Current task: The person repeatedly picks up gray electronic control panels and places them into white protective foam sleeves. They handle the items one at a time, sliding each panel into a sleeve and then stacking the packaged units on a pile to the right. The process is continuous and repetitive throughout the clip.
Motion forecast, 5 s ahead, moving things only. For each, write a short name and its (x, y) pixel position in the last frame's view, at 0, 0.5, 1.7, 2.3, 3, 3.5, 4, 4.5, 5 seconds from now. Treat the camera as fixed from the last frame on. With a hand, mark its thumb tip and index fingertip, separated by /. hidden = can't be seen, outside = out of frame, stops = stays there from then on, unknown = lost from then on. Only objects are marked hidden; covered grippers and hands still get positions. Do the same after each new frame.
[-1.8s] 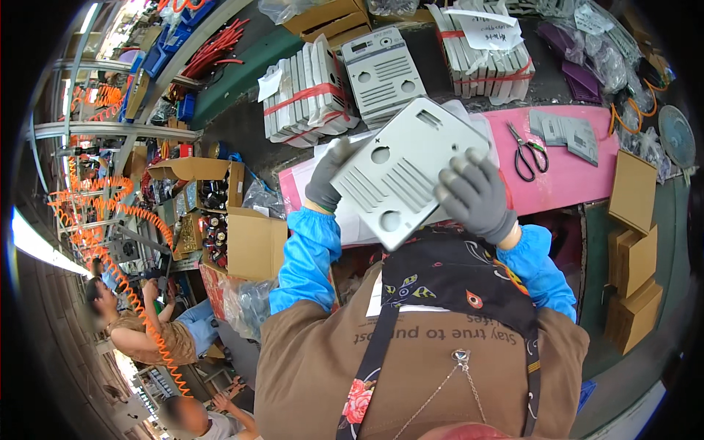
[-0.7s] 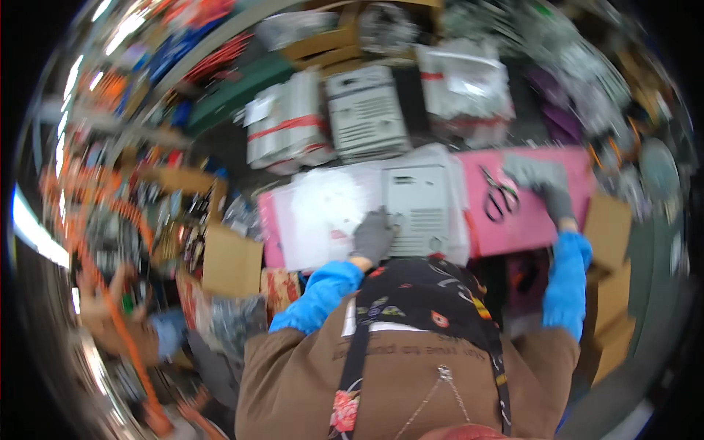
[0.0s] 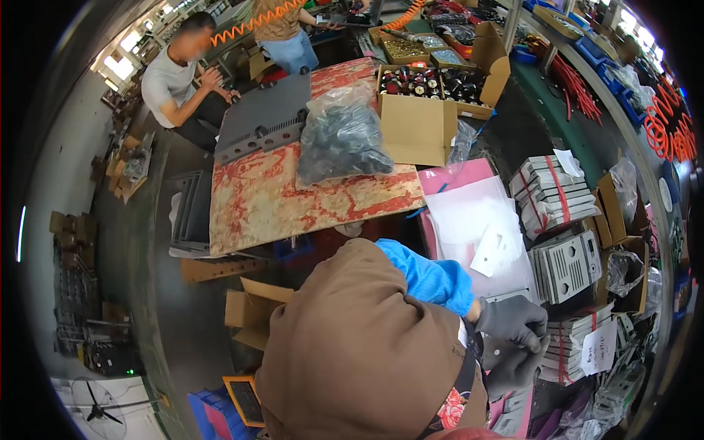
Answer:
gray printed faceplate sticker: hidden hidden (527, 375) (534, 338) (527, 345) (519, 316) (519, 278) (517, 274) (515, 309)
left hand: (535, 352)/(533, 336) (529, 346)/(526, 339) (491, 240)/(491, 240) (476, 184)/(478, 166) (305, 117)/(294, 107) (512, 311)/(502, 305) (509, 277)/(503, 274) (501, 269)/(496, 266) (501, 292)/(496, 285)
right hand: (528, 356)/(546, 339) (524, 353)/(544, 335) (540, 400)/(539, 388) (556, 362)/(555, 354) (551, 361)/(551, 355) (501, 318)/(507, 320) (515, 315)/(533, 308) (533, 314)/(519, 310) (515, 350)/(505, 351)

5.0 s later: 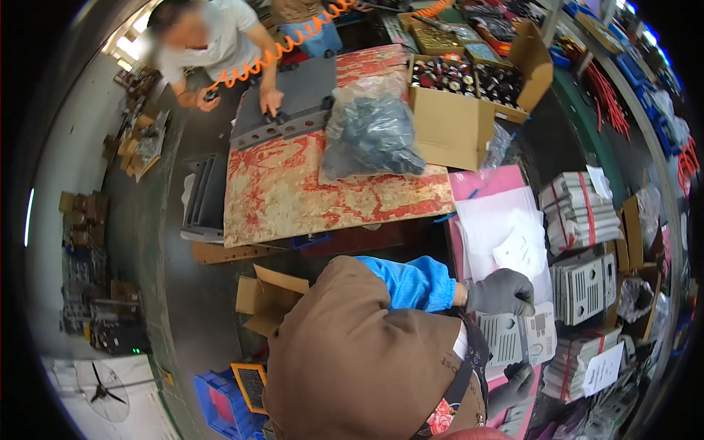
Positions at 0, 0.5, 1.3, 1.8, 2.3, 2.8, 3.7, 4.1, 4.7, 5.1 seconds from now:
gray vented metal panel: (509, 338) (509, 338) (509, 338) (509, 338) (509, 338) (509, 338) (509, 338) (509, 338) (513, 334) (529, 381)
left hand: (527, 315)/(522, 307) (519, 316)/(513, 314) (532, 310)/(528, 303) (532, 312)/(529, 307) (531, 307)/(524, 302) (529, 306)/(523, 302) (529, 306)/(524, 302) (531, 309)/(523, 302) (521, 313)/(513, 304) (510, 380)/(523, 381)
right hand: (530, 369)/(520, 368) (512, 372)/(509, 373) (522, 357)/(520, 358) (527, 358)/(520, 362) (523, 356)/(514, 360) (521, 354)/(513, 358) (520, 354)/(512, 359) (521, 354)/(514, 360) (511, 355)/(498, 360) (537, 387)/(539, 373)

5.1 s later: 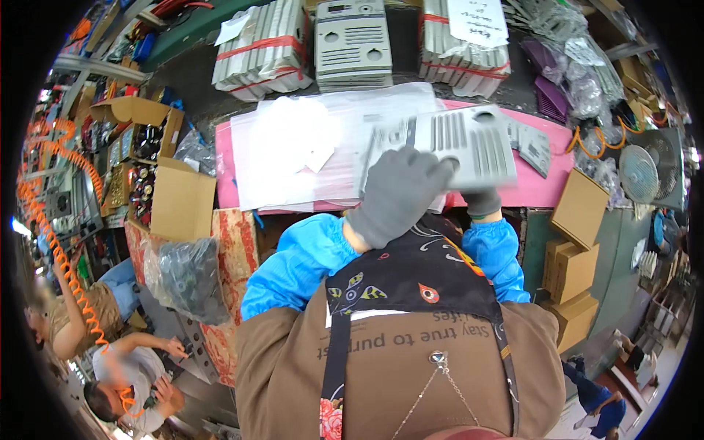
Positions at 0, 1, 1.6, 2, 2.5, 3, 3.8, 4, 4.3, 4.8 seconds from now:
gray vented metal panel: (445, 152) (345, 32) stops
gray printed faceplate sticker: (391, 143) (341, 6) stops
gray printed faceplate sticker: hidden (536, 145) (536, 145) (536, 145) (536, 145) (538, 140) (406, 158) (394, 161) (400, 151) (388, 135)
white foam sheet: (383, 132) (383, 132) (386, 138) (338, 114) (279, 147) (284, 149) (290, 150) stops
left hand: (432, 185)/(438, 167) (327, 27)/(314, 26) (428, 169)/(438, 153) (328, 128)/(329, 117) (240, 172)/(224, 172) (327, 157)/(307, 125) (389, 166)/(377, 159) (370, 163)/(363, 160) (375, 158)/(376, 156) (359, 156)/(362, 156)
right hand: (461, 135)/(446, 126) (508, 430)/(512, 420) (600, 224)/(619, 202) (431, 180)/(441, 156) (526, 167)/(535, 157) (531, 159)/(527, 143) (396, 181)/(389, 145) (385, 180)/(377, 148) (388, 178)/(384, 136) (448, 120)/(429, 120)

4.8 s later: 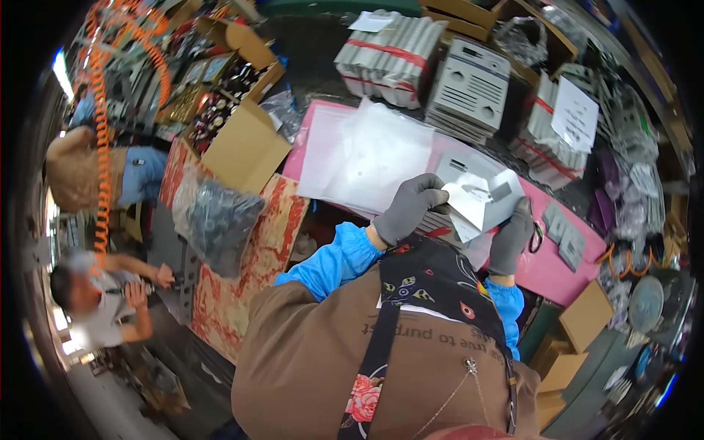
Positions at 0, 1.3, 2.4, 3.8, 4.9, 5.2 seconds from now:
gray printed faceplate sticker: (498, 198) (447, 146) (500, 190) (501, 203) (466, 176) (466, 176)
white sticker backing paper: (466, 205) (433, 154) (370, 124) hidden hidden hidden
left hand: (445, 196)/(447, 196) (450, 186)/(446, 175) (399, 140)/(397, 136) (482, 196)/(476, 193) (440, 166)/(436, 171) (439, 167)/(434, 172)
right hand: (524, 200)/(508, 193) (479, 135)/(487, 126) (492, 160)/(498, 159) (507, 236)/(511, 223) (489, 191)/(491, 198) (489, 191)/(490, 199)

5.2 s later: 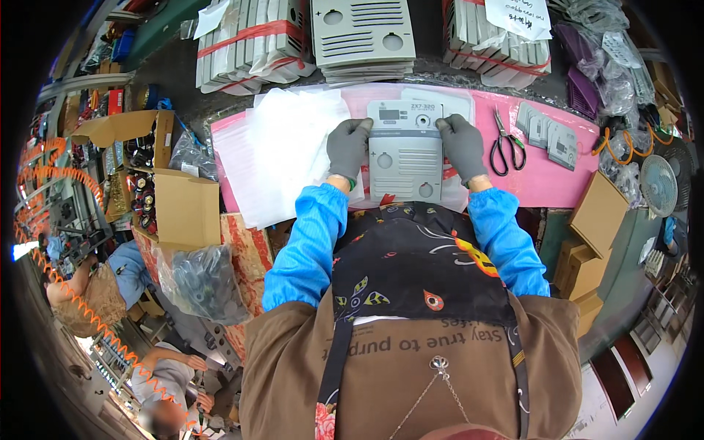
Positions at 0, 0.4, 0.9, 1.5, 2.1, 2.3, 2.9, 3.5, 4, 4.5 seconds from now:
gray vented metal panel: (405, 153) (405, 153) (405, 153) (405, 153) (405, 153) (406, 152) (363, 12) stops
gray vented metal panel: hidden hidden hidden hidden hidden hidden (426, 133) (419, 148) (427, 151) (427, 151)
gray printed faceplate sticker: (405, 117) (405, 119) (405, 120) (405, 120) (405, 113) (405, 111) outside stops
gray printed faceplate sticker: (562, 145) (562, 145) (562, 145) (562, 145) (562, 145) (562, 145) (562, 145) (560, 138) (469, 181) (443, 192)
left hand: (369, 121)/(368, 127) (369, 124)/(367, 128) (368, 124)/(365, 129) (368, 122)/(364, 127) (378, 126)/(355, 133) (382, 136)/(367, 138) (399, 142)/(389, 116) (394, 160)/(388, 142) (481, 181)/(468, 164) (440, 186)/(432, 182)
right hand: (440, 121)/(445, 126) (439, 123)/(445, 128) (440, 123)/(445, 129) (440, 123)/(444, 129) (436, 125)/(449, 129) (434, 140)/(443, 145) (465, 168)/(449, 154) (557, 159)/(555, 140) (480, 185)/(474, 152) (451, 194)/(437, 162)

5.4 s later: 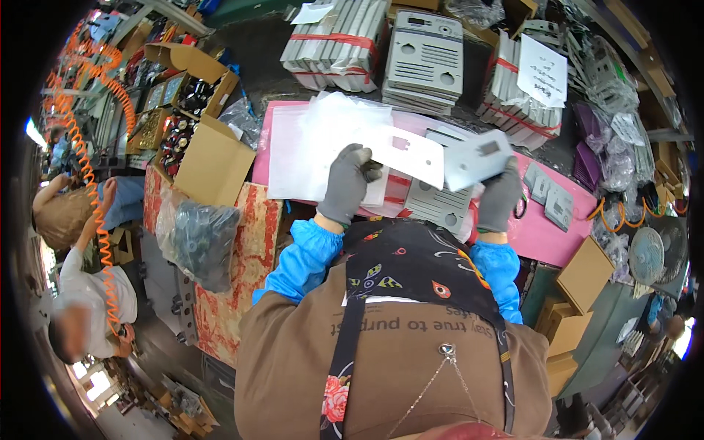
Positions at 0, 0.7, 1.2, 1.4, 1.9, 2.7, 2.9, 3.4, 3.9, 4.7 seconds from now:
gray vented metal panel: (445, 181) (445, 181) (445, 181) (445, 181) (445, 181) (445, 181) (445, 181) (445, 181) (445, 181) (495, 196)
gray printed faceplate sticker: (477, 159) (463, 195) (456, 185) (451, 159) (447, 154) (446, 155) (446, 155) (447, 155) (449, 154) (465, 230)
white sticker backing paper: (405, 155) (342, 136) stops
left hand: (362, 150)/(369, 152) (449, 187)/(442, 196) (432, 178)/(427, 184) (421, 155)/(416, 160) (418, 150)/(414, 154) (417, 151)/(413, 154) (417, 152)/(412, 155) (417, 152)/(412, 156) (423, 151)/(409, 150) (508, 205)/(493, 185)
right hand: (514, 161)/(495, 154) (455, 215)/(456, 202) (477, 201)/(469, 203) (477, 180)/(476, 185) (471, 170)/(475, 179) (471, 172)/(474, 180) (472, 172)/(474, 180) (472, 171)/(474, 178) (470, 172)/(474, 176) (492, 187)/(484, 178)

